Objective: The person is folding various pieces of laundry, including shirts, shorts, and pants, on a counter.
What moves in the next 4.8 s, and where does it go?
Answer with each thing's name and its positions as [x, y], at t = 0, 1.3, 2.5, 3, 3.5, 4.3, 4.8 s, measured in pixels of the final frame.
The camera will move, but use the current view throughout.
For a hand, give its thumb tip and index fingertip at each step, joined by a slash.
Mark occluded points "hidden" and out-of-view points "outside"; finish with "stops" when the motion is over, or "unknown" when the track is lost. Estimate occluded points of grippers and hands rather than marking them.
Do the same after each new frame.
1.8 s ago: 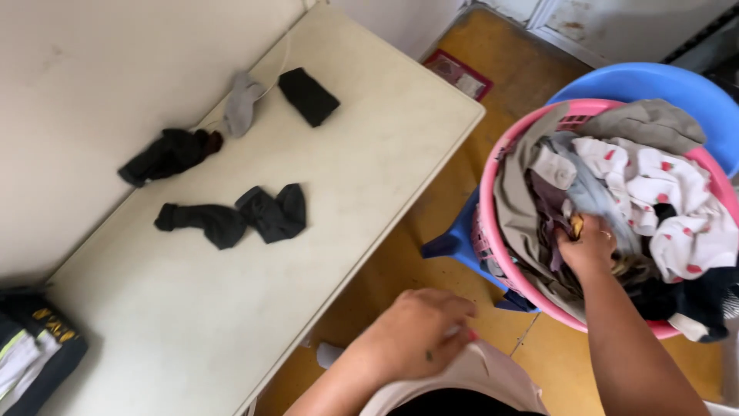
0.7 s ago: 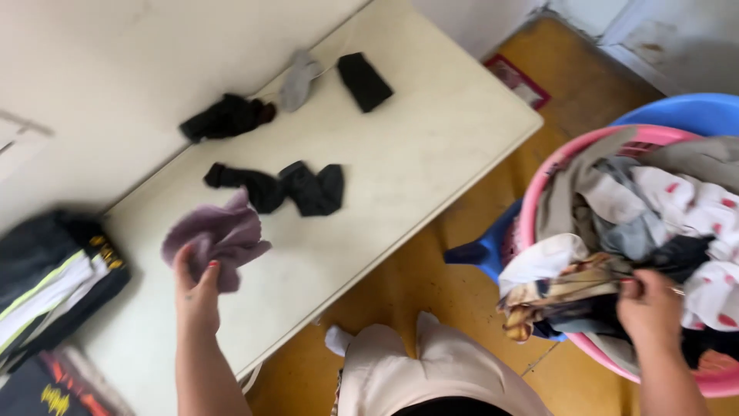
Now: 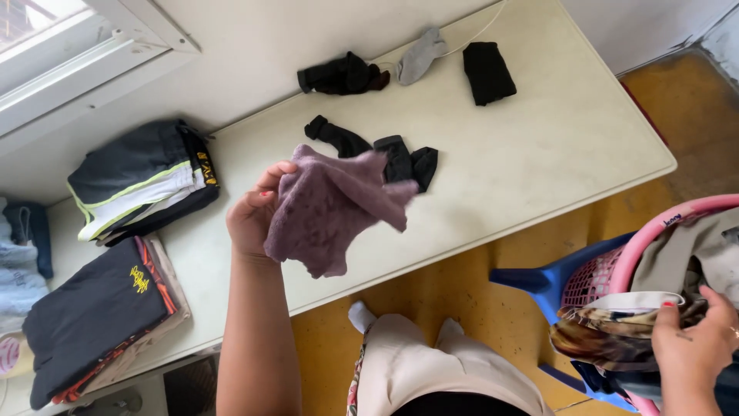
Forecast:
purple cloth: [333, 208] hidden hidden outside stops
navy lion-print jersey: [618, 335] [663, 345] [277, 222] [269, 223] [316, 170] [288, 228] [298, 225]
left hand: [267, 197]/[286, 166] [302, 353]/[303, 350] [232, 253]/[225, 260] [240, 242]/[240, 236] [228, 223]/[232, 222] [338, 290]/[335, 282] [179, 327]/[179, 333]
right hand: [676, 312]/[708, 307] [707, 357]/[725, 326] [395, 261]/[373, 223] [383, 138]/[387, 127] [475, 158]/[467, 147] [375, 181]/[360, 161] [472, 167]/[469, 160]

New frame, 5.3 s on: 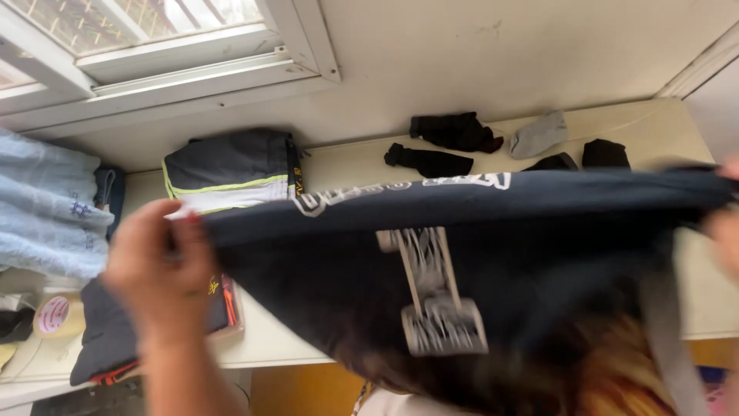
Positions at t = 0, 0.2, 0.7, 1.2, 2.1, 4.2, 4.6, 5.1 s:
navy lion-print jersey: [462, 272] [428, 242] [407, 268] [409, 274] [426, 263] [417, 252] [423, 298] [406, 258]
left hand: [203, 212]/[193, 215] [371, 261]/[344, 232] [315, 302]/[293, 289] [306, 295]/[307, 278] [289, 277]/[297, 275] [194, 331]/[178, 300] [277, 357]/[276, 350] [318, 262]/[304, 243]
right hand: [670, 205]/[698, 168] [515, 258]/[518, 223] [502, 302]/[503, 285] [513, 254]/[513, 245] [563, 279]/[551, 269] [692, 331]/[691, 316] [621, 351]/[607, 337] [514, 248]/[535, 245]

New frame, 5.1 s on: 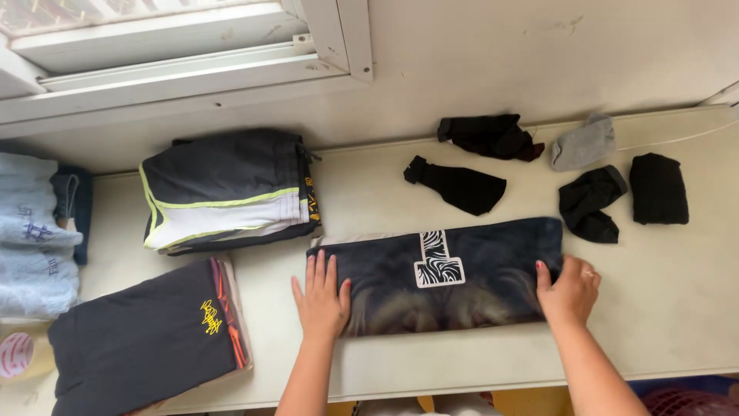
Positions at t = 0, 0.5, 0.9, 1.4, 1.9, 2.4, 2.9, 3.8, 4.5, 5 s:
navy lion-print jersey: [439, 277] [455, 321] [414, 313] [413, 298] [426, 302] [334, 342] [130, 341] [162, 342] stops
left hand: [333, 274]/[316, 252] [439, 319]/[444, 290] [416, 314]/[429, 298] [393, 295]/[376, 265] [394, 295]/[353, 278] [273, 337]/[282, 312] [116, 358]/[72, 349] [315, 352]/[316, 321] outside outside
right hand: [549, 260]/[573, 258] [585, 347]/[575, 332] [444, 364]/[452, 303] [436, 295]/[456, 260] [480, 310]/[495, 279] [398, 309]/[396, 287] [210, 333]/[200, 300] [375, 391]/[401, 352] outside outside

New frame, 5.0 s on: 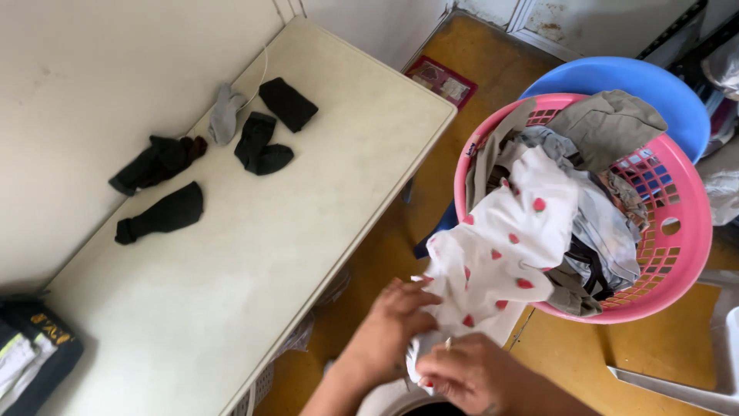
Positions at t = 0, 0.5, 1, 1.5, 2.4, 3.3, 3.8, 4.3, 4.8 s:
white strawberry-print shorts: [499, 260] [253, 309] [208, 300] [213, 309] [207, 281] [232, 224] [250, 233] [202, 274] [147, 267]
left hand: [414, 338]/[423, 311] [160, 355]/[162, 326] [195, 313]/[193, 308] [226, 321]/[222, 311] [156, 396]/[141, 388] [90, 403]/[77, 400] [209, 313]/[212, 289] [153, 313]/[184, 292] [151, 320]/[150, 329]
right hand: [434, 380]/[429, 363] [309, 214]/[294, 203] [293, 339]/[273, 332] [254, 304]/[237, 296] [248, 223]/[243, 224] [229, 198]/[216, 198] [238, 150]/[225, 131] [220, 178]/[221, 181] [179, 251]/[166, 229]

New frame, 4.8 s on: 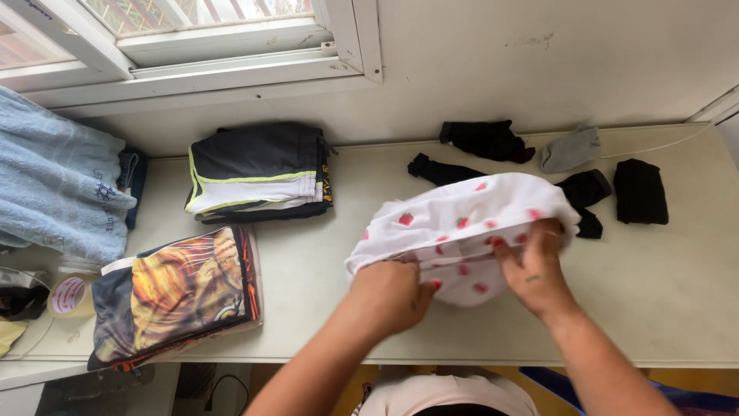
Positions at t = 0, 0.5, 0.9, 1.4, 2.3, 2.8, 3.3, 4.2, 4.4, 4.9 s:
white strawberry-print shorts: [462, 231] [438, 274] [429, 183] [464, 217] [470, 269] [490, 302] [421, 297] [459, 295] [409, 244] [437, 162]
left hand: [435, 276]/[412, 268] [319, 187]/[314, 195] [301, 153]/[321, 140] [311, 183]/[341, 186] [425, 273]/[431, 254] [460, 279]/[485, 284] [392, 215]/[405, 218] [382, 246]/[390, 241] [314, 218]/[314, 219] [309, 169]/[308, 166]
right hand: [495, 246]/[500, 218] [531, 281]/[511, 269] [591, 175]/[570, 155] [636, 190]/[629, 186] [501, 298]/[495, 267] [500, 323]/[496, 288] [486, 363]/[489, 355] [520, 294]/[503, 288] [534, 246]/[524, 229] [548, 193]/[540, 160]

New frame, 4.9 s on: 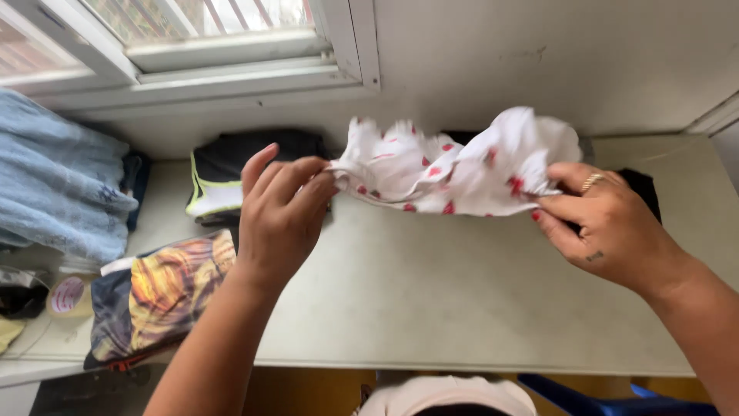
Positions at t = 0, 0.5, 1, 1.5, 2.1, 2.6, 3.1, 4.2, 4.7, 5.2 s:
white strawberry-print shorts: [450, 171] [422, 267] [395, 214] [432, 279] [427, 264] [404, 265] [255, 148] [325, 161] hidden hidden
left hand: [328, 176]/[327, 173] [310, 197]/[324, 191] [299, 198]/[283, 186] [374, 361]/[374, 358] [362, 254]/[352, 237] [368, 275]/[360, 268] [227, 188]/[225, 178] [485, 354]/[497, 320] outside outside
right hand: [557, 201]/[549, 170] [511, 247]/[498, 235] [535, 179]/[518, 171] [533, 358]/[534, 350] [486, 231]/[490, 223] [435, 265]/[442, 261] [324, 171]/[332, 162] [529, 386]/[546, 363] outside outside

